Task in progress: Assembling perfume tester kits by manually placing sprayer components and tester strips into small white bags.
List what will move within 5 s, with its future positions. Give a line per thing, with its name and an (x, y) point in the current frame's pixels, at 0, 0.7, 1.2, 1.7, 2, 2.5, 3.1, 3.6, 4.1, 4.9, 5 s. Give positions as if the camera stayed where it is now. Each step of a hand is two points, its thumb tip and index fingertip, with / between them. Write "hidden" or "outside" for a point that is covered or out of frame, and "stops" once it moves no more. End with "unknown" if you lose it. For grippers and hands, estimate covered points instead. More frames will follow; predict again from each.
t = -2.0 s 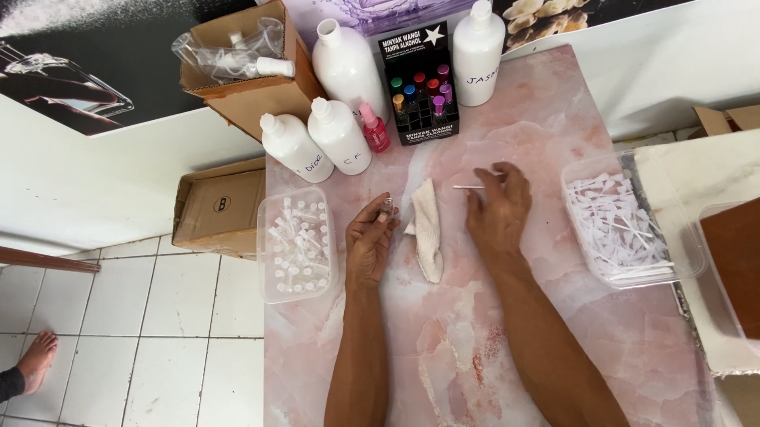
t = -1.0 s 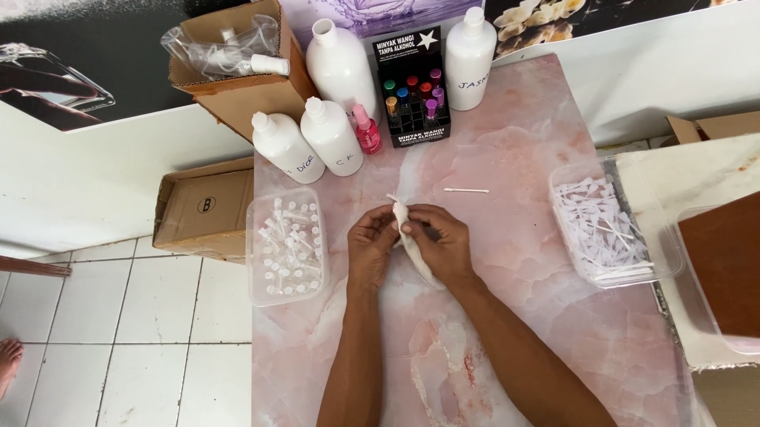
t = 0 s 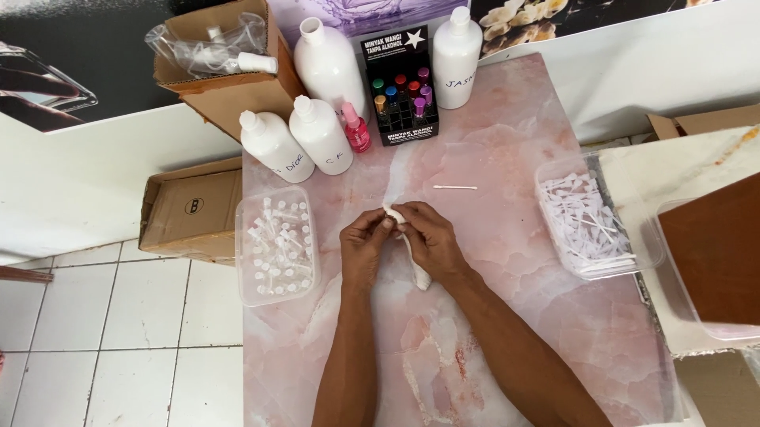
white cloth: (408, 246) (405, 252) (416, 230) (421, 225) (417, 232) (417, 223) (411, 241) (414, 240) stops
small clear glass vial: hidden hidden hidden hidden hidden (374, 217) (397, 230) (399, 237) (396, 236) (407, 228) (407, 224)
left hand: (393, 219)/(391, 209) (390, 213)/(386, 211) (398, 217)/(392, 212) (397, 219)/(397, 210) (400, 223)/(395, 212) (387, 217)/(376, 206) (410, 232)/(404, 221) (411, 244)/(405, 232) (409, 243)/(403, 233) (423, 238)/(415, 217) (422, 238)/(412, 213)
right hand: (399, 224)/(390, 207) (399, 220)/(388, 207) (435, 205)/(427, 189) (425, 208)/(435, 188) (417, 225)/(415, 215) (413, 232)/(417, 216) (421, 219)/(417, 212) (429, 221)/(426, 221) (443, 209)/(446, 210) (460, 199)/(456, 198) (461, 197)/(457, 198)

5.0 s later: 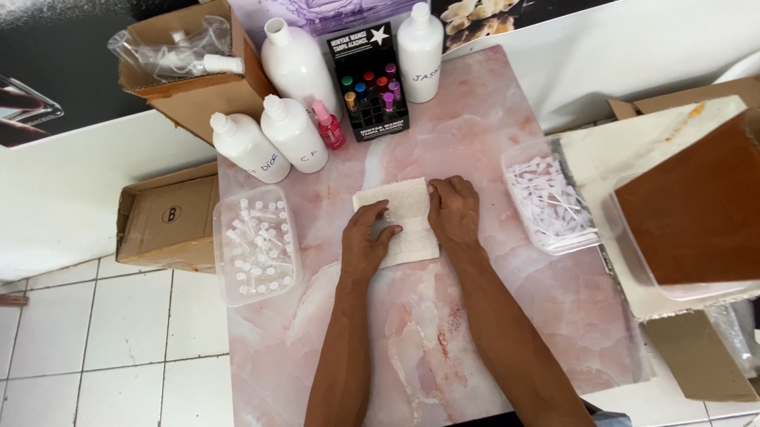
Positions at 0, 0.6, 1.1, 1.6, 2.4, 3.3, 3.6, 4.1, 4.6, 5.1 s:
white plastic vial stopper: hidden hidden hidden hidden (465, 178) (369, 206) (373, 206) stops
left hand: (400, 226)/(387, 202) (401, 199)/(398, 193) (537, 192)/(542, 188) (525, 206)/(532, 196) (467, 186)/(469, 167) (370, 208)/(347, 191) (373, 207)/(362, 192) (376, 207)/(370, 194) stops
right hand: (434, 185)/(431, 186) (452, 203)/(447, 200) (559, 195)/(555, 185) (556, 206)/(541, 200) (467, 182)/(471, 169) (391, 226)/(391, 202) (389, 221)/(383, 210) (390, 220)/(382, 206) (390, 216)/(382, 199) (390, 214)/(391, 200)

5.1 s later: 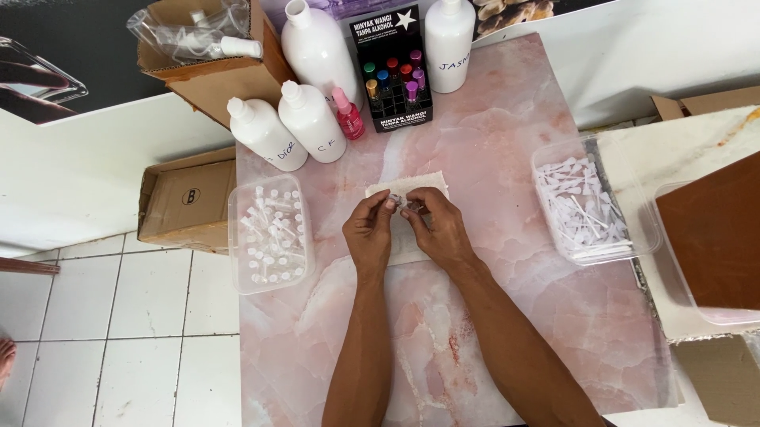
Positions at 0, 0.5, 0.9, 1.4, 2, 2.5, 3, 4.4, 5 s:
small clear glass vial: (406, 205) (406, 200) (405, 202) (402, 203) (398, 209) (398, 210) (405, 216) (400, 206) (387, 204)
white plastic vial stopper: (393, 198) (393, 197) (392, 198) (390, 202) (385, 209) (386, 211) (393, 218) (389, 204) (385, 198)
left hand: (391, 201)/(387, 189) (388, 201)/(385, 187) (384, 201)/(386, 188) (386, 203)/(387, 196) (380, 207)/(382, 199) (382, 211)/(387, 204) (388, 219)/(398, 210) (385, 209)/(388, 197) (393, 209)/(388, 195)
right hand: (405, 210)/(407, 195) (409, 204)/(406, 191) (404, 209)/(402, 189) (406, 208)/(400, 189) (403, 214)/(397, 195) (402, 217)/(398, 198) (404, 222)/(399, 205) (402, 215)/(398, 193) (417, 200)/(412, 186)

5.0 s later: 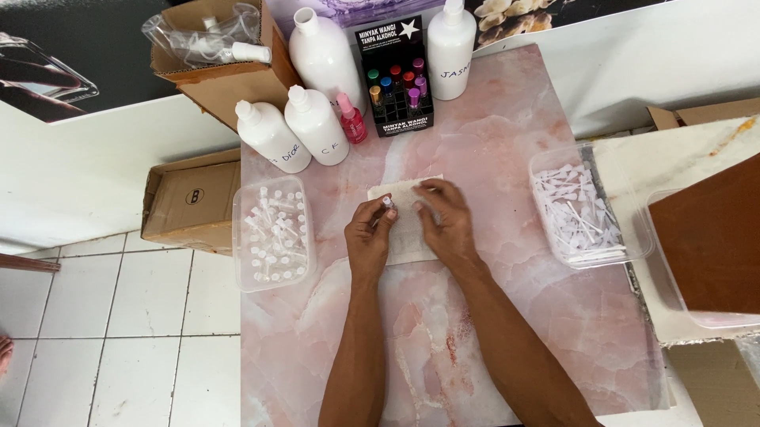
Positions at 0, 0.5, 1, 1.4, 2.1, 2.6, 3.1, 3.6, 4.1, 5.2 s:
white cloth: (406, 222) (414, 221) (414, 216) (415, 220) (423, 222) (422, 223) (415, 223) (414, 223) (415, 225) (406, 225)
left hand: (393, 211)/(389, 198) (401, 213)/(391, 192) (405, 213)/(397, 195) (413, 217)/(405, 199) (412, 218)/(405, 201) (406, 218)/(404, 202) (397, 213)/(398, 198) (405, 216)/(400, 200) (410, 222)/(411, 207) (396, 210)/(391, 202)
right hand: (417, 202)/(413, 189) (438, 208)/(446, 206) (432, 204)/(420, 197) (410, 209)/(410, 200) (417, 204)/(413, 203) (412, 206)/(409, 204) (404, 212)/(403, 206) (406, 213)/(407, 206) (412, 207)/(412, 207) (404, 217)/(397, 204)

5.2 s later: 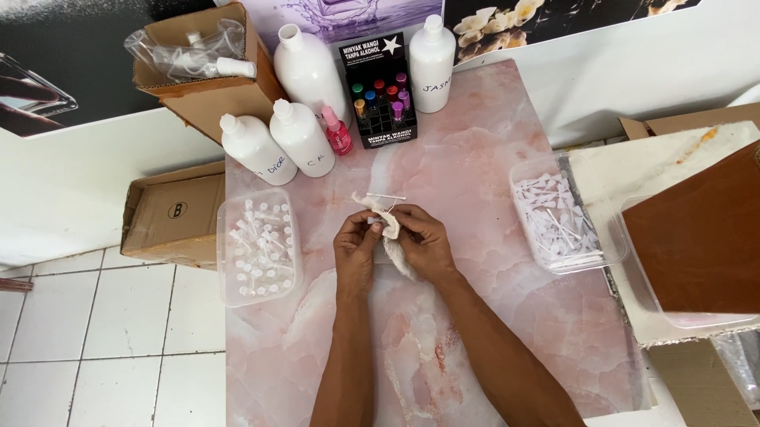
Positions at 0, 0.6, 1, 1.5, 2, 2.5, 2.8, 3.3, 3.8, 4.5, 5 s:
white cloth: (391, 235) (395, 243) (391, 247) (394, 243) (395, 253) (402, 238) (399, 245) (403, 229) (396, 241) (390, 237) (393, 246)
left hand: (382, 220)/(376, 212) (376, 218)/(379, 214) (378, 218)/(381, 218) (375, 221)/(375, 211) (367, 217)/(376, 209) (385, 225)/(384, 214) (391, 227)/(380, 212) (396, 228)/(380, 214) (378, 218)/(378, 216) (383, 223)/(381, 218) (368, 219)/(368, 216)
right hand: (390, 227)/(382, 214) (388, 226)/(382, 216) (387, 227)/(379, 212) (388, 229)/(385, 218) (391, 229)/(385, 224) (396, 219)/(396, 210) (398, 223)/(390, 215) (407, 213)/(401, 207) (396, 220)/(388, 210) (388, 229)/(385, 216) (388, 232)/(384, 214)

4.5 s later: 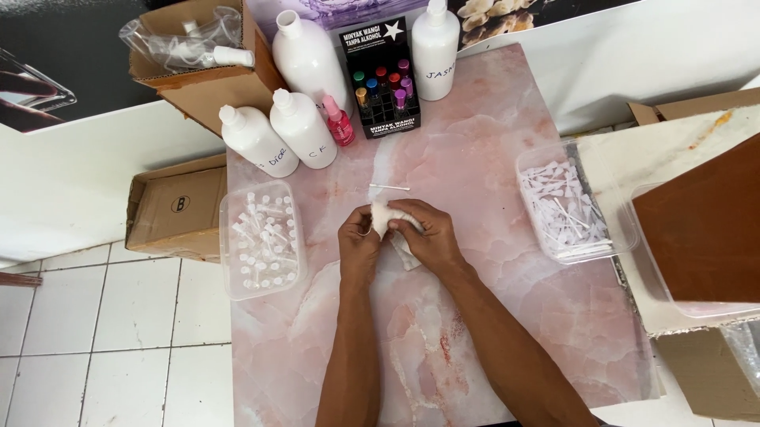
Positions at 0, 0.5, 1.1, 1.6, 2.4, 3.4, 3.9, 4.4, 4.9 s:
white cloth: (393, 229) (396, 238) (399, 232) (398, 226) (401, 240) (397, 242) (397, 244) (402, 242) (411, 232)
left hand: (386, 214)/(384, 209) (370, 211)/(371, 208) (371, 202)/(375, 215) (363, 202)/(363, 216) (381, 214)/(383, 204) (370, 213)/(376, 213) (384, 211)/(384, 204) (393, 217)/(385, 202) (402, 216)/(393, 201)
right hand: (391, 221)/(388, 207) (392, 223)/(387, 205) (379, 234)/(383, 210) (422, 198)/(402, 202) (400, 207)/(387, 203) (389, 229)/(393, 212) (387, 221)/(387, 207) (398, 215)/(397, 207) (409, 203)/(401, 196)

